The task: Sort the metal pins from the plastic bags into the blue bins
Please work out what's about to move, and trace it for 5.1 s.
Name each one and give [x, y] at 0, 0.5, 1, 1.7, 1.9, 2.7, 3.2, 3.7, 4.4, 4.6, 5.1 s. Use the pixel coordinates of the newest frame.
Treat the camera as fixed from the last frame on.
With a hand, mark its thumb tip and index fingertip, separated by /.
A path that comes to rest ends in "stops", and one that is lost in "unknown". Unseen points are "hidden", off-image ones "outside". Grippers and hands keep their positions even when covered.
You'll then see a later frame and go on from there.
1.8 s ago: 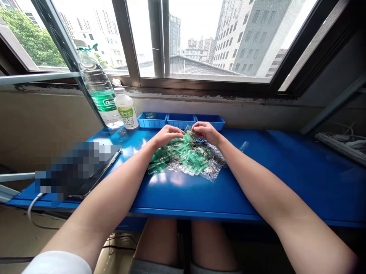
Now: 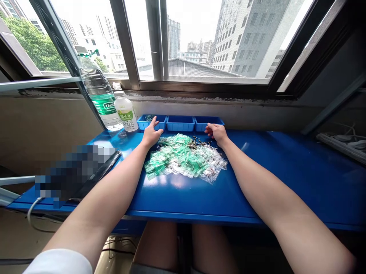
thin metal pin: hidden hidden [216, 145] [220, 119] [218, 118] [219, 121] hidden hidden hidden hidden hidden
thin metal pin: hidden hidden hidden hidden hidden hidden hidden [209, 140] [212, 132] [216, 123] [219, 122]
left hand: [163, 130]/[155, 115] [161, 130]/[162, 126] [163, 133]/[164, 131] [165, 134]/[166, 133] stops
right hand: [207, 124]/[206, 129] [217, 142]/[216, 141] [217, 147]/[218, 145] [217, 121]/[217, 123] [215, 121]/[216, 123] [219, 123]/[221, 123] [219, 120]/[220, 123] [213, 140]/[208, 137] [212, 133]/[214, 132] [217, 125]/[219, 127] [220, 124]/[221, 126]

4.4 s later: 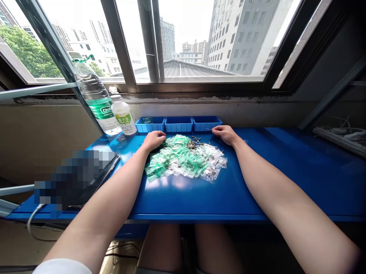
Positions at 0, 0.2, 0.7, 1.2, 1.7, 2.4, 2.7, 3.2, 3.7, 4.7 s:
thin metal pin: [210, 131] [214, 122] [217, 121] hidden hidden hidden hidden hidden hidden hidden
thin metal pin: hidden hidden hidden [203, 144] [204, 144] [213, 125] [214, 122] [216, 121] hidden hidden
right hand: [210, 132]/[213, 131] [215, 124]/[217, 125] [218, 123]/[219, 124] [210, 132]/[209, 131] [209, 144]/[208, 141] [211, 126]/[215, 130] [215, 121]/[217, 129] [217, 119]/[217, 126] [212, 125]/[215, 131] [222, 152]/[223, 148]

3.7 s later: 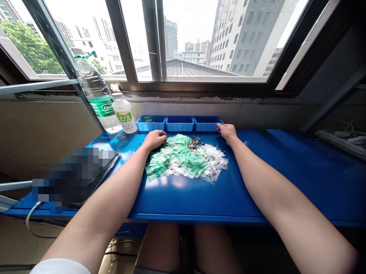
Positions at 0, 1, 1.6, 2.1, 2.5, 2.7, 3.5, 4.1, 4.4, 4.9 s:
thin metal pin: hidden hidden hidden [205, 136] [208, 136] [207, 136] [217, 121] [219, 120] hidden hidden
right hand: [213, 125]/[216, 131] [223, 153]/[224, 149] [223, 154]/[224, 150] [209, 136]/[205, 134] [213, 137]/[211, 137] [211, 137]/[211, 138] [217, 123]/[216, 130] [218, 121]/[216, 131] [203, 131]/[204, 134] [199, 138]/[197, 139]

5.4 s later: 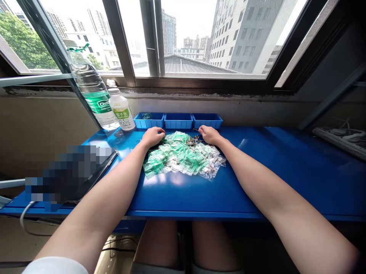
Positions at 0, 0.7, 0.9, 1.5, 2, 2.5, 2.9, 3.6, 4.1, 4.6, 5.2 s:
thin metal pin: [196, 130] [197, 130] [207, 122] [213, 120] hidden hidden hidden hidden hidden hidden hidden
thin metal pin: hidden hidden hidden hidden hidden hidden [195, 137] [201, 132] [201, 131] [202, 128] [201, 127]
right hand: [199, 130]/[200, 134] [199, 126]/[203, 132] [209, 119]/[210, 125] [216, 119]/[216, 122] [216, 118]/[215, 122] [200, 132]/[197, 132] [197, 137]/[194, 137] [202, 128]/[206, 128] [201, 128]/[205, 127] stops

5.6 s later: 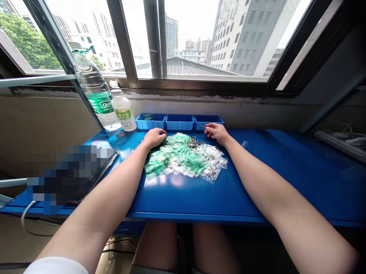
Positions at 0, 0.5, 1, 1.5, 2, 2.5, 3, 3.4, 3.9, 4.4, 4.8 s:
thin metal pin: [204, 126] [212, 120] [218, 122] hidden hidden hidden hidden hidden hidden hidden hidden
thin metal pin: hidden hidden hidden hidden [201, 141] [207, 127] [213, 123] [213, 122] [218, 121] stops
right hand: [205, 128]/[205, 127] [214, 122]/[215, 122] [220, 122]/[221, 125] [212, 125]/[212, 126] [203, 142]/[201, 140] [205, 128]/[209, 133] [215, 119]/[217, 128] [212, 123]/[214, 126] [220, 123]/[220, 125] [218, 123]/[219, 125] [218, 122]/[218, 125]

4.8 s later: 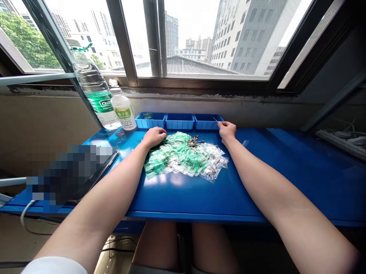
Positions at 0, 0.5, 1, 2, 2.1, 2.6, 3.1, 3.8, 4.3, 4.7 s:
thin metal pin: hidden hidden hidden hidden hidden [197, 138] [200, 137] [203, 133] [202, 133] [204, 130]
right hand: [218, 121]/[218, 124] [214, 124]/[215, 125] [205, 133]/[205, 133] [200, 140]/[198, 133] [200, 140]/[197, 134] [199, 140]/[197, 137] [200, 138]/[203, 138] [204, 129]/[204, 129] [204, 128]/[207, 128] [203, 129]/[204, 131]

